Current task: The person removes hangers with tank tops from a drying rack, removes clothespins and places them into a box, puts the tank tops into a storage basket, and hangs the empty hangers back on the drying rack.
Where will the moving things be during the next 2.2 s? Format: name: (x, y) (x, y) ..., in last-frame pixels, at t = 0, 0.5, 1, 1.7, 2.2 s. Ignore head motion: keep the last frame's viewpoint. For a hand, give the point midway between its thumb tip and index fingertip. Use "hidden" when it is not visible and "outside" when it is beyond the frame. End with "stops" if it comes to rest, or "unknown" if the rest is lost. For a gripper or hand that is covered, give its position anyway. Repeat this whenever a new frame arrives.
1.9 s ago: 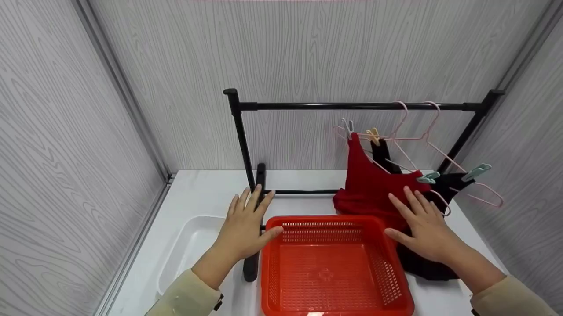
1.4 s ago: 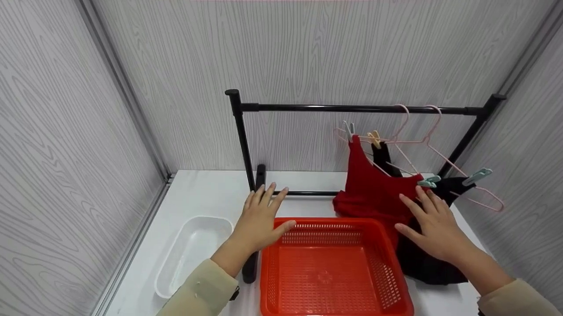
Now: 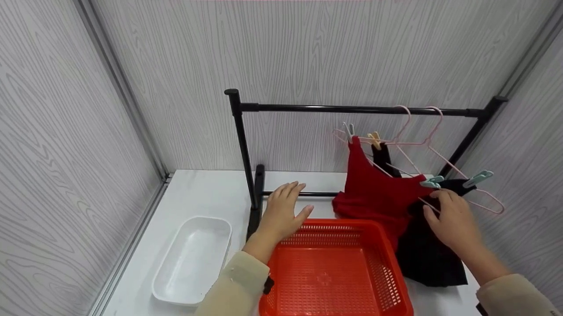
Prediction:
gray clothespin: (350, 132) (350, 132) (350, 131) (344, 134) (337, 133)
left hand: (305, 191) (311, 191) (316, 193) (319, 194) (322, 192)
right hand: (424, 196) (427, 189) (425, 187) (428, 186) (430, 185)

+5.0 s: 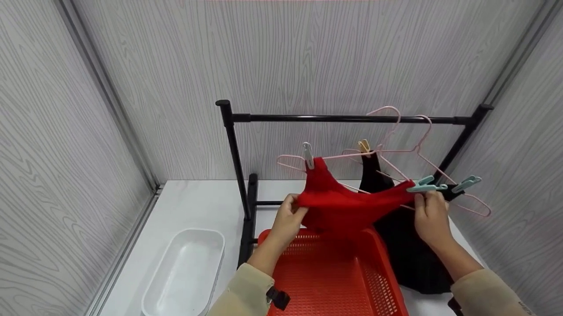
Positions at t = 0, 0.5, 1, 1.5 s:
pink wire hanger: (378, 151) (372, 156) (369, 159) (368, 165)
red tank top: (343, 209) (339, 219) (337, 224) (339, 226)
gray clothespin: (309, 155) (303, 165) (302, 172) (300, 176)
teal clothespin: (425, 185) (419, 188) (417, 191) (415, 194)
left hand: (305, 197) (310, 226) (296, 228) (296, 217)

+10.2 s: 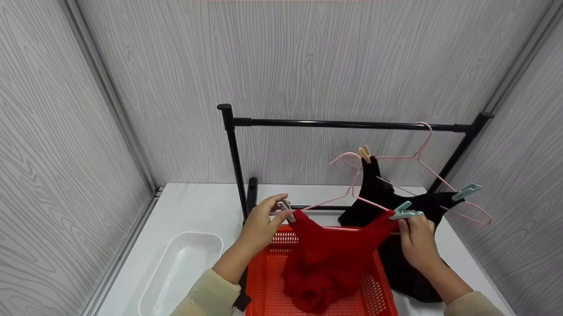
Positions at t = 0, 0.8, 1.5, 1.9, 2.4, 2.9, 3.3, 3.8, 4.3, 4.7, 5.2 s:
gray clothespin: (287, 211) (287, 215) (275, 210) (257, 207) (226, 210) (207, 224) (205, 236) (206, 255) (206, 264) (210, 265) (209, 269)
left hand: (287, 199) (285, 205) (271, 200) (255, 199) (226, 202) (209, 216) (209, 229) (204, 248) (203, 260) stops

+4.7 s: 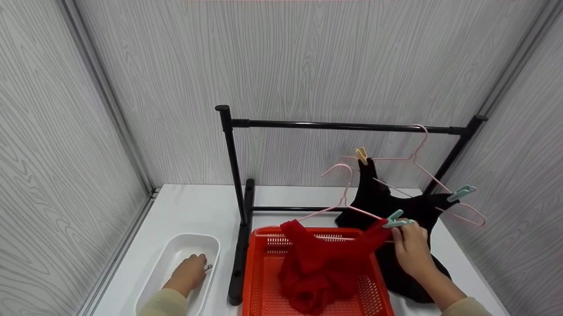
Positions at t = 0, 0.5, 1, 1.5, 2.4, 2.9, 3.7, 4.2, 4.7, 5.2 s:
pink wire hanger: (343, 203) (343, 203) (343, 203) (342, 202) (337, 204) (334, 204) (328, 199) (324, 203) (321, 205) (317, 207)
red tank top: (323, 268) (323, 268) (322, 268) (324, 268) (322, 269) (322, 270) (326, 274) (331, 278) stops
gray clothespin: (208, 267) (206, 271) (198, 274) stops
teal clothespin: (396, 220) (396, 221) (395, 220) (394, 220) (391, 221) (386, 221) (380, 221) (377, 221) stops
left hand: (202, 263) (200, 264) (199, 252) (208, 231) (241, 208) (274, 205) (343, 209) (362, 209) (368, 209) (371, 213)
right hand: (387, 222) (388, 223) (387, 222) (386, 222) (382, 224) (378, 223) (372, 222) (370, 223) (367, 224) (365, 224)

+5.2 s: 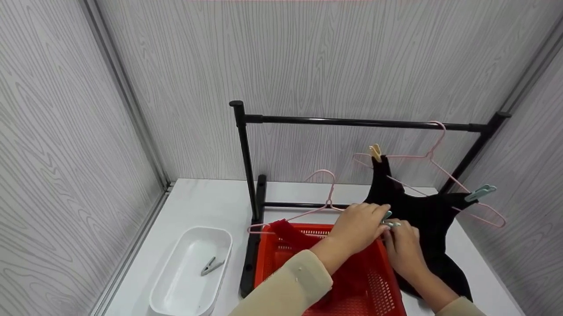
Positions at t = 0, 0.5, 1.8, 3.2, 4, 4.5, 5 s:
pink wire hanger: (329, 204) (328, 204) (330, 207) (339, 204) (341, 205) stops
red tank top: (344, 278) (345, 279) (338, 277) (331, 268) stops
teal clothespin: (389, 220) (388, 223) (363, 221) (256, 213) (225, 233) (212, 247) (206, 259)
left hand: (384, 211) (386, 216) (365, 215) (259, 206) (228, 227) (215, 238) (207, 254)
right hand: (378, 222) (377, 223) (379, 225) (385, 226) (388, 226) stops

